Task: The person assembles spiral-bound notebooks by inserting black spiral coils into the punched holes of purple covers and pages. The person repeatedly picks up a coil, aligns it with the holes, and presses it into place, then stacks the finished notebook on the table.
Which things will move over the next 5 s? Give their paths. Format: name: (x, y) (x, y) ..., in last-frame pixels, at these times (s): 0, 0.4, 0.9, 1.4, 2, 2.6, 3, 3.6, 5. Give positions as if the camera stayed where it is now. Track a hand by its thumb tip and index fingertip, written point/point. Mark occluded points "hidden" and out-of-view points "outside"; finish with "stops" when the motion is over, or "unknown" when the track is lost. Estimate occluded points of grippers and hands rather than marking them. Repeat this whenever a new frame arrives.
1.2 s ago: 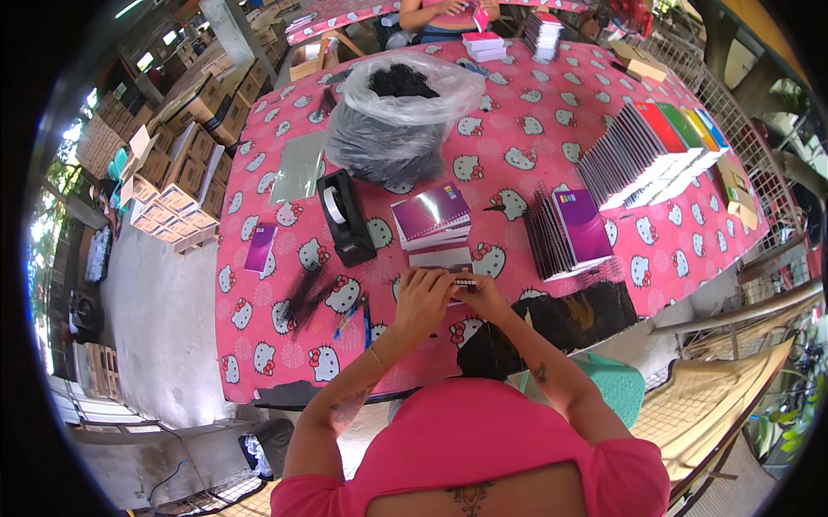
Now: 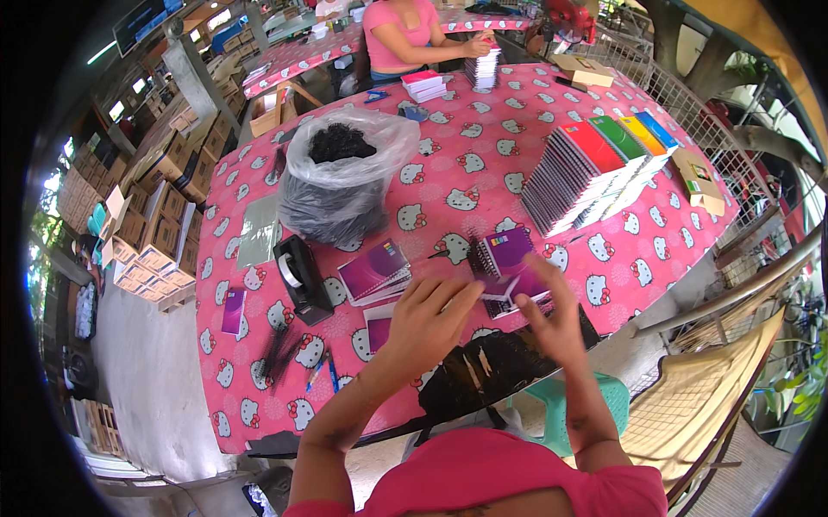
purple notebook with punched pages: (371, 268) (371, 268) (374, 276) (399, 330) (400, 331) (399, 334) stops
black spiral coil: hidden hidden hidden hidden (274, 347) (340, 346) (349, 342) (347, 341) (351, 323)
left hand: (467, 307)/(476, 288) (497, 295)/(512, 283) (373, 315)/(379, 296) (384, 342)/(367, 322) (297, 352)/(291, 339) (351, 339)/(345, 325) (362, 339)/(359, 330) (361, 341)/(358, 333) (367, 331)/(361, 314)
right hand: (512, 302)/(526, 264) (525, 308)/(539, 252) (425, 344)/(424, 311) (407, 333)/(406, 316) (409, 333)/(411, 320) (414, 338)/(408, 328) (413, 335)/(408, 327) (416, 339)/(410, 330) (409, 331)/(405, 319)

